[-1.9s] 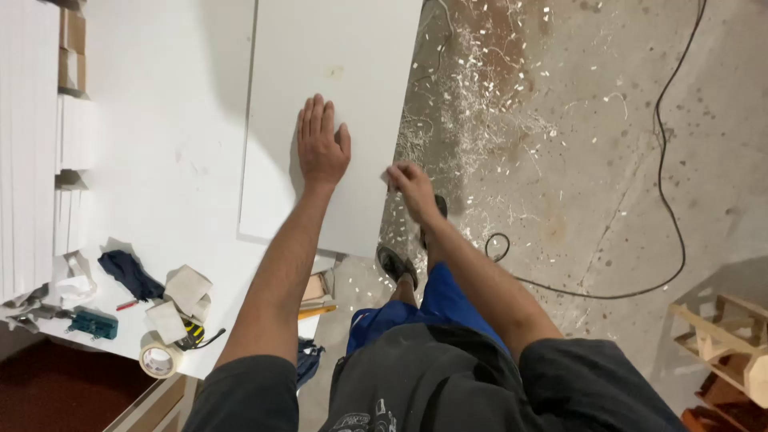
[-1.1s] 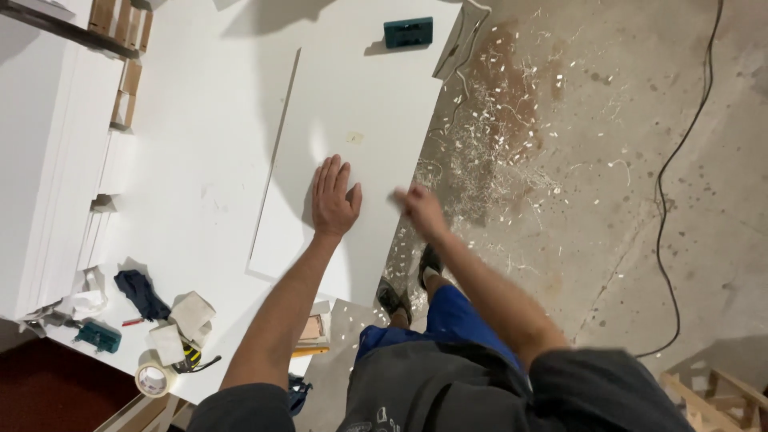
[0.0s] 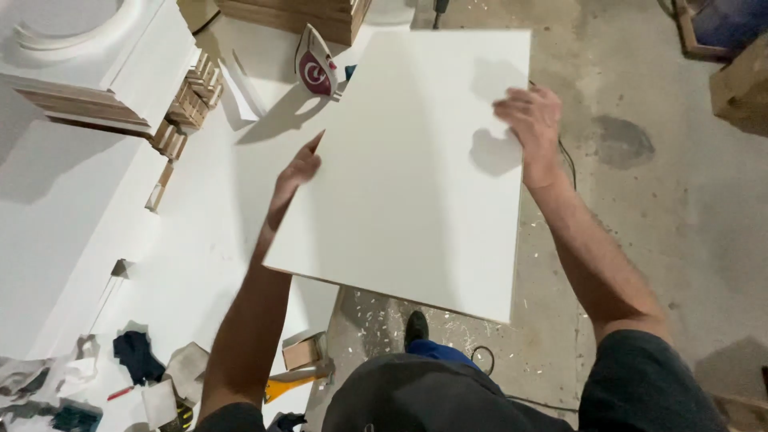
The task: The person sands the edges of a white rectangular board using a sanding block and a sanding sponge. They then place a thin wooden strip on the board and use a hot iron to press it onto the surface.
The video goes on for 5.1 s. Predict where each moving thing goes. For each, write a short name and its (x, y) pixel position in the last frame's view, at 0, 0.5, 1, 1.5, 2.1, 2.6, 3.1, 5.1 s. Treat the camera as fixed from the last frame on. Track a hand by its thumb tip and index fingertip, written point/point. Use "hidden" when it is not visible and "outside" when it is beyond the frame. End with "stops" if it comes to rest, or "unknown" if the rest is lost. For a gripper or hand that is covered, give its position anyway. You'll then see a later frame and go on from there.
white rectangular board: (414, 168) (373, 208) (336, 229) (331, 223) stops
teal edge trimmer block: (363, 117) (363, 117) (363, 117) (363, 117) (375, 132) (383, 327) (371, 321) hidden
left hand: (314, 161)/(323, 146) (326, 219)/(313, 206) (300, 224)/(277, 224) (340, 211)/(318, 193) (340, 211)/(317, 193) (342, 214)/(319, 196) (340, 215)/(319, 198) (351, 211)/(344, 194)
right hand: (496, 130)/(499, 108) (424, 198)/(424, 209) (373, 205)/(374, 218) (385, 168)/(392, 164) (374, 131)/(374, 116) (385, 316)/(385, 308) (371, 310)/(374, 303) unknown

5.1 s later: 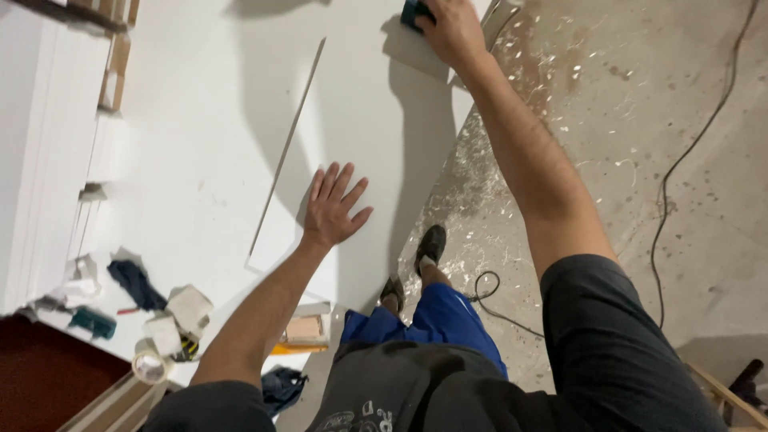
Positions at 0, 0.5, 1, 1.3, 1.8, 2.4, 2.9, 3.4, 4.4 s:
wooden sanding block with sandpaper: (304, 329) (304, 329) (303, 319) (364, 332) (377, 306) (367, 310) (384, 267) (414, 216) (391, 243)

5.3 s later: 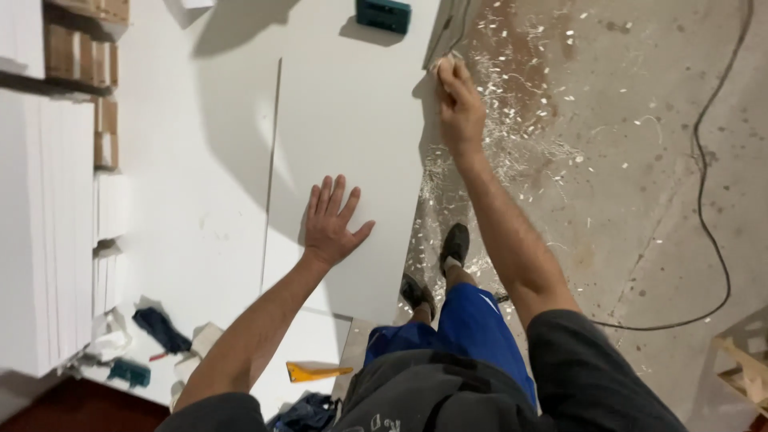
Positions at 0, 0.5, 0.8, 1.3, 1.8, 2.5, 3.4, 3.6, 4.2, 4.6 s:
wooden sanding block with sandpaper: (444, 67) (424, 118) (395, 269) (333, 325) stops
yellow scraper: (312, 373) (312, 373) (312, 373) (312, 373) (337, 367) (377, 341) (408, 225) (416, 186) (448, 81) (487, 163)
left hand: (371, 218)/(356, 189) (370, 217)/(354, 188) (364, 213)/(350, 183) (362, 212)/(351, 189) (363, 213)/(352, 188) (364, 212)/(354, 190) (370, 207)/(357, 182) (371, 207)/(358, 182) (370, 204)/(359, 180) (367, 201)/(358, 180)
right hand: (435, 89)/(428, 78) (421, 132)/(414, 118) (393, 286)/(390, 273) (320, 347)/(308, 342) (341, 383)/(340, 370) (377, 343)/(372, 343) (408, 221)/(400, 222) (418, 181)/(410, 182) (452, 82)/(446, 83) (492, 174)/(485, 169)

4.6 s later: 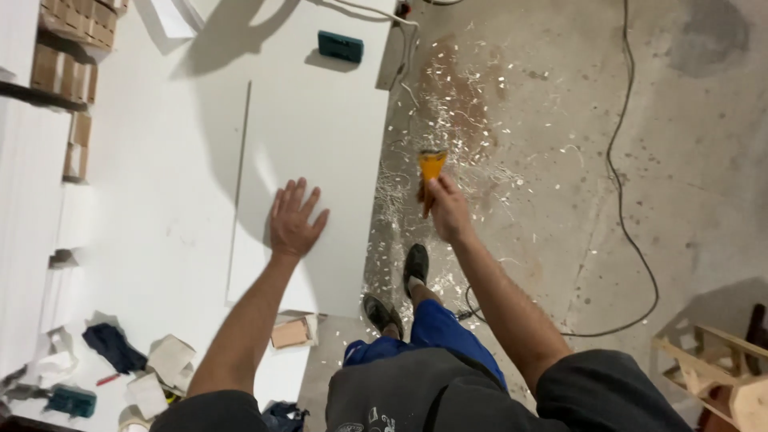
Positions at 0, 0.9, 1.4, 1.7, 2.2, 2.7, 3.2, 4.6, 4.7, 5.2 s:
wooden sanding block with sandpaper: (290, 332) (290, 332) (282, 339) (368, 341) (362, 311) (361, 309) (361, 296) (382, 154) (381, 163) (369, 205)
yellow scraper: (430, 173) (270, 379) (278, 381) stops
left hand: (327, 208)/(319, 189) (215, 398)/(211, 402) (228, 392)/(226, 397) (283, 316)/(271, 305) (333, 207)/(309, 178) (334, 206)/(311, 177) (334, 205)/(312, 178) (338, 208)/(324, 178) stops
right hand: (433, 180)/(427, 177) (276, 388)/(274, 380) (275, 355)/(271, 341) (373, 331)/(358, 315) (357, 325)/(365, 309) (362, 313)/(359, 306) (361, 296)/(357, 297) (381, 172)/(378, 171) (378, 177)/(382, 164) (363, 203)/(367, 195)

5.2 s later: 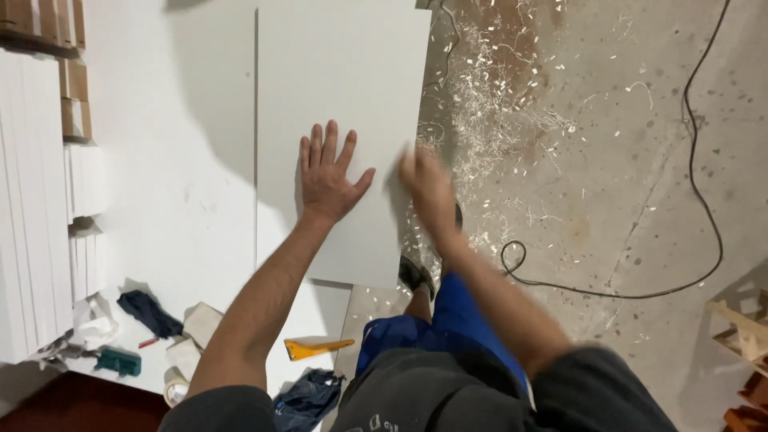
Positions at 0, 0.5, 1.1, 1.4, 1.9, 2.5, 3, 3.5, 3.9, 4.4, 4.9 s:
wooden sanding block with sandpaper: (408, 158) (410, 170) (426, 34) (424, 10) (416, 16) (399, 233) (387, 269) (393, 218) (400, 144) (403, 41) (391, 172)
right hand: (402, 156)/(405, 146) (405, 163)/(409, 144) (418, 53)/(423, 31) (414, 41)/(415, 22) (413, 28)/(409, 23) (428, 215)/(396, 209) (381, 267)/(381, 269) (391, 241)/(385, 230) (399, 155)/(395, 148) (403, 57)/(401, 56) (388, 183)/(388, 169)

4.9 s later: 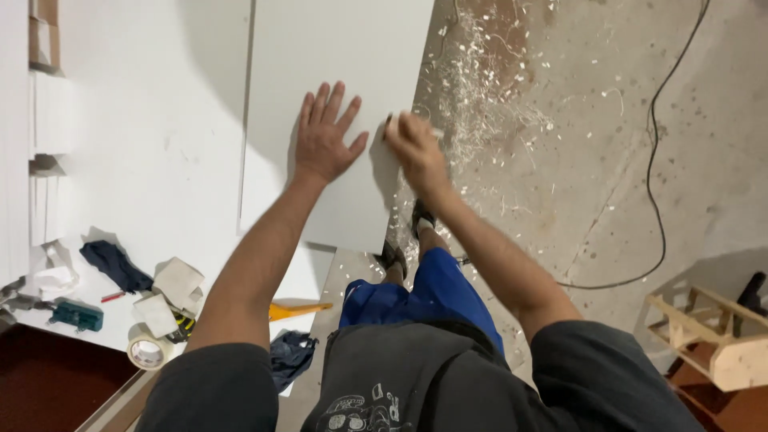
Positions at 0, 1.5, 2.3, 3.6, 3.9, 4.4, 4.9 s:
wooden sanding block with sandpaper: (394, 127) (311, 277) stops
left hand: (367, 132)/(359, 96) (350, 113)/(340, 87) (349, 117)/(339, 90) (356, 114)/(344, 86) (357, 111)/(345, 82) (362, 98)/(330, 59) (420, 162)/(365, 145)
right hand: (388, 139)/(388, 126) outside (363, 278)/(365, 274) (412, 83)/(419, 84) (430, 18)/(436, 21) outside outside

